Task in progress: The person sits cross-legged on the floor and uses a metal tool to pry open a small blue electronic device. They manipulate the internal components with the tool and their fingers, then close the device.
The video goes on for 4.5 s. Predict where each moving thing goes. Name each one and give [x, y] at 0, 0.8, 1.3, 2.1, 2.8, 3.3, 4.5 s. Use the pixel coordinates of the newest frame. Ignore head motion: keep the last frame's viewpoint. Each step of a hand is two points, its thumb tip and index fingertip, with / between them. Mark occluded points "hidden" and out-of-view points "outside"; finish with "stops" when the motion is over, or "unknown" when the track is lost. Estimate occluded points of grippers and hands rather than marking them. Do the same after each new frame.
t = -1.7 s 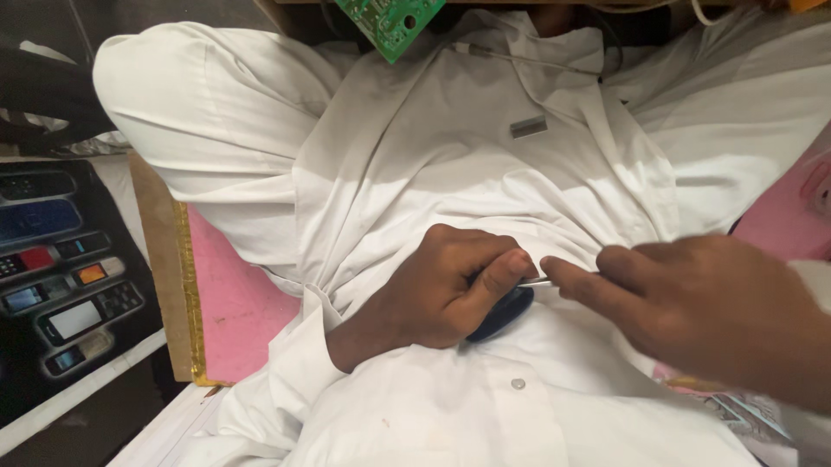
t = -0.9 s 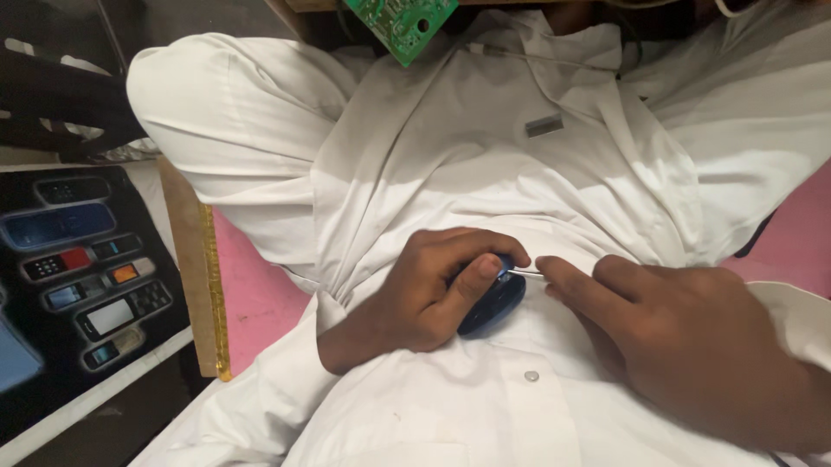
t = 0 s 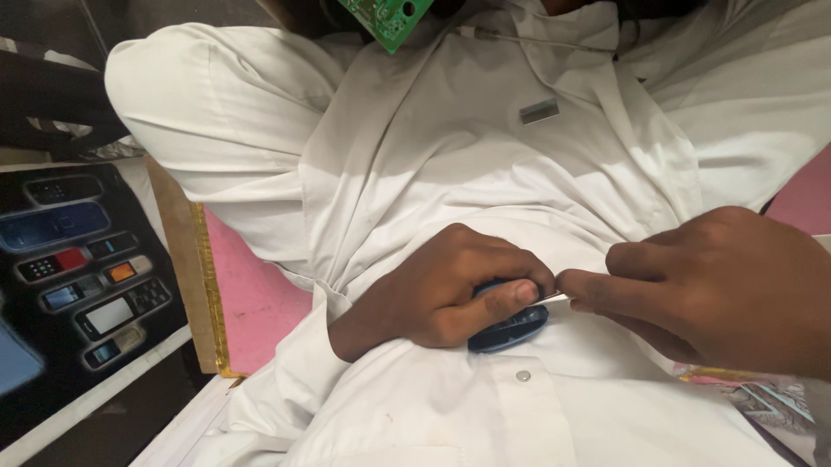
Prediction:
blue earbud charging case: [506, 318] [508, 324] [507, 260] [498, 196] [500, 203] [502, 200] [489, 231]
metal tweezers: [564, 297] [577, 313] [628, 212] [558, 206] [576, 195] [574, 166] [659, 98]
dark blue inner earbud tray: hidden [519, 330] [512, 253] [534, 185] [539, 187] [540, 184] [615, 160]
left hand: [532, 294]/[548, 293] [547, 289]/[545, 320] [513, 207]/[545, 230] [492, 165]/[511, 138] [487, 138]/[535, 152] [483, 135]/[529, 152] [469, 144]/[532, 175]
right hand: [616, 313]/[564, 278] [597, 320]/[586, 299] [603, 251]/[612, 215] [517, 236]/[546, 123] [541, 231]/[539, 148] [518, 238]/[545, 116] [714, 122]/[568, 141]

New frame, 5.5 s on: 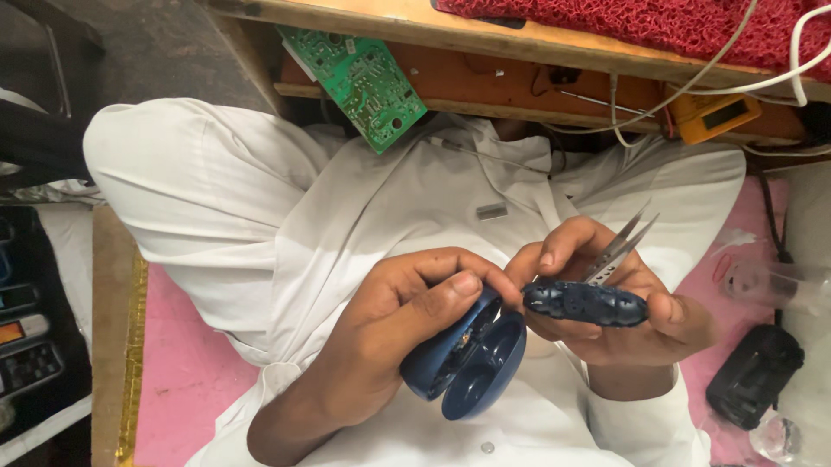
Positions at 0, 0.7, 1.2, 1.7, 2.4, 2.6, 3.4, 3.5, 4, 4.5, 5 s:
blue earbud charging case: [465, 354] [474, 303] [474, 290] [451, 272] [492, 250] [518, 277] [517, 287] [514, 294] [519, 291] [514, 311] [504, 306]
metal tweezers: [615, 254] [637, 306] [641, 239] [623, 251] [600, 267] [626, 262] [650, 233] [649, 238] [641, 400] [648, 404] [634, 337]
dark blue inner earbud tray: [584, 304] [544, 314] [562, 239] hidden hidden hidden hidden hidden hidden hidden hidden
left hand: [466, 285]/[512, 300] [473, 268]/[499, 255] [467, 260]/[494, 241] [413, 236]/[462, 218] [460, 285]/[436, 230] [483, 314]/[451, 263] [490, 333]/[449, 257] [498, 344]/[458, 263] [516, 357]/[478, 301] [520, 378]/[482, 324] [518, 384]/[473, 280]
right hand: [673, 304]/[556, 264] [540, 388]/[558, 246] [541, 290]/[585, 186] outside/[601, 3] [516, 267]/[524, 215] [558, 290]/[539, 252] [597, 270]/[553, 245] [587, 274]/[545, 247] [543, 345]/[560, 326] [534, 352]/[559, 324] [553, 321]/[551, 305]

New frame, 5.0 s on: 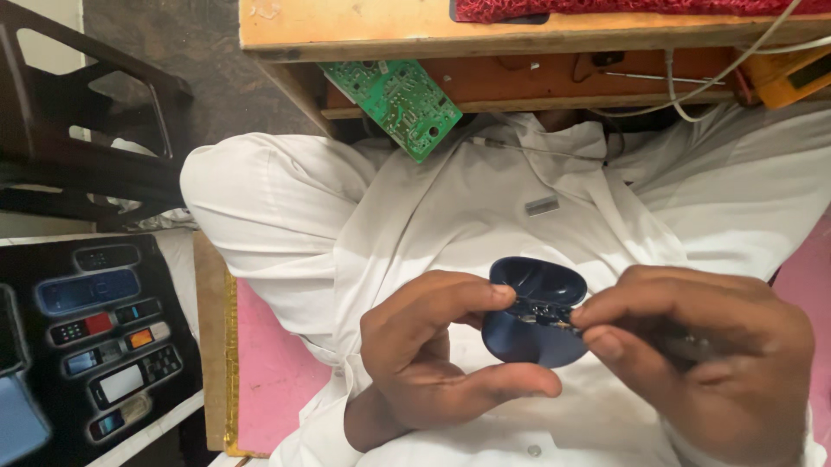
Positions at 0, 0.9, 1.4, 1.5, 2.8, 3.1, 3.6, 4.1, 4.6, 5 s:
blue earbud charging case: [535, 313] [554, 317] [564, 329] [562, 332] [594, 350] [588, 335] [594, 363] [587, 360] [575, 331] [596, 382]
metal tweezers: [688, 345] [603, 385] [672, 342] [676, 349] [667, 439] [686, 453] [684, 455] [681, 456] [706, 425] hidden
left hand: [550, 396]/[496, 289] [576, 382]/[548, 298] [569, 397]/[545, 300] [567, 401]/[541, 302] [591, 383]/[583, 382] [586, 362]/[582, 360] [571, 393]/[567, 390] [569, 385]/[552, 385] [582, 390]/[546, 327] [557, 404]/[546, 409]
right hand: [594, 326]/[591, 310] [603, 379]/[602, 337] [605, 354]/[613, 344] [607, 354]/[616, 345] [588, 383]/[609, 359] [588, 374]/[612, 362] [594, 400]/[615, 401] [580, 401]/[620, 382] [585, 386]/[598, 355] [601, 435]/[594, 441]

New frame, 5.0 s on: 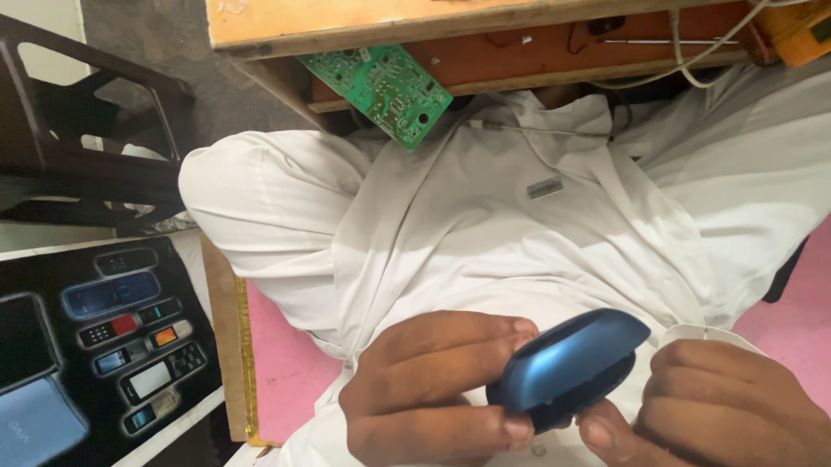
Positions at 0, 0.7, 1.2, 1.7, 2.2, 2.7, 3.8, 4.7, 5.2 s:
blue earbud charging case: [567, 371] [561, 355] [547, 328] [547, 324] [529, 306] [536, 307] [531, 309] [552, 340] [552, 331]
metal tweezers: hidden hidden [667, 434] [661, 437] [614, 343] [614, 346] [667, 333] [638, 422] [619, 412]
left hand: [527, 395]/[514, 402] [580, 413]/[506, 385] [564, 414]/[492, 352] [558, 403]/[503, 337] [504, 347]/[488, 274] [505, 360]/[483, 303] [495, 358]/[459, 290] [517, 388]/[470, 341] [523, 378]/[473, 338]
right hand: [592, 420]/[579, 428] [593, 422]/[583, 418] [569, 377]/[597, 354] [567, 367]/[585, 347] [618, 363]/[605, 313] [609, 362]/[624, 316] [665, 347]/[681, 305] [605, 410]/[594, 368] [591, 381]/[593, 359]

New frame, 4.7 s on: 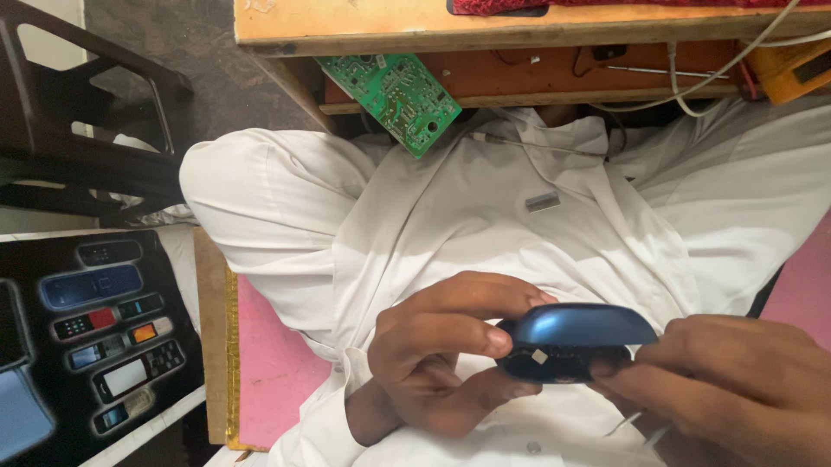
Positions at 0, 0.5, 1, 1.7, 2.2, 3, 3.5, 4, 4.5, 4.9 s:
blue earbud charging case: [571, 342] [571, 335] [561, 313] [558, 323] [563, 329] [558, 313] [519, 293] [551, 334] [557, 344] [559, 352]
metal tweezers: [649, 425] [630, 415] [676, 352] [634, 376] [629, 382] [679, 316] [639, 352] [640, 399] [646, 414] [654, 418]
left hand: [539, 386]/[501, 336] [544, 378]/[502, 335] [517, 355]/[490, 287] [538, 364]/[509, 291] [547, 367]/[524, 295] [509, 319]/[499, 251] [462, 261]/[489, 228] [486, 321]/[535, 265] [499, 427]/[538, 288] [496, 432]/[534, 296]
right hand: [615, 414]/[608, 372] [602, 387]/[607, 363] [653, 365]/[671, 317] [599, 357]/[581, 317] [587, 364]/[577, 325] [612, 341]/[623, 280] [577, 367]/[603, 266] [576, 356]/[601, 309] [627, 354]/[624, 317] [661, 367]/[630, 331]

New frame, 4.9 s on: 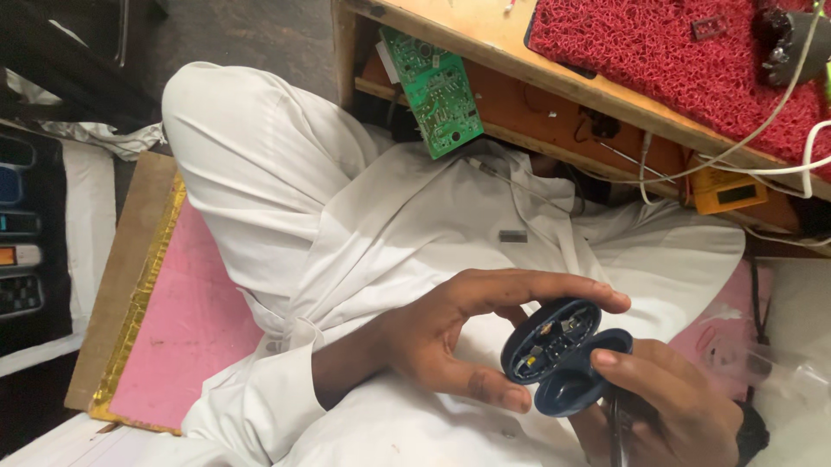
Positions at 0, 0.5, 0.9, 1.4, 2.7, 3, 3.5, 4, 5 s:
blue earbud charging case: [565, 355] [546, 355] [511, 356] [506, 349] [515, 348] [517, 348] [523, 347] [516, 342] [519, 338]
metal tweezers: [618, 428] [578, 435] [610, 426] [616, 349] [573, 330] [571, 332] [568, 330] [562, 329] [562, 321]
left hand: [522, 410]/[575, 298] [487, 320]/[581, 308] [463, 279]/[561, 286] [461, 277]/[545, 271] [497, 310]/[551, 263] [504, 326]/[554, 265] [497, 302]/[556, 268] [474, 251]/[550, 269] [488, 246]/[554, 267]
right hand: [626, 388]/[617, 352] [574, 390]/[582, 362] [558, 381]/[609, 342] [614, 361]/[611, 320] [598, 353]/[589, 320] [603, 350]/[591, 321] [600, 353]/[586, 322] [565, 334]/[580, 310] [570, 331]/[565, 302]

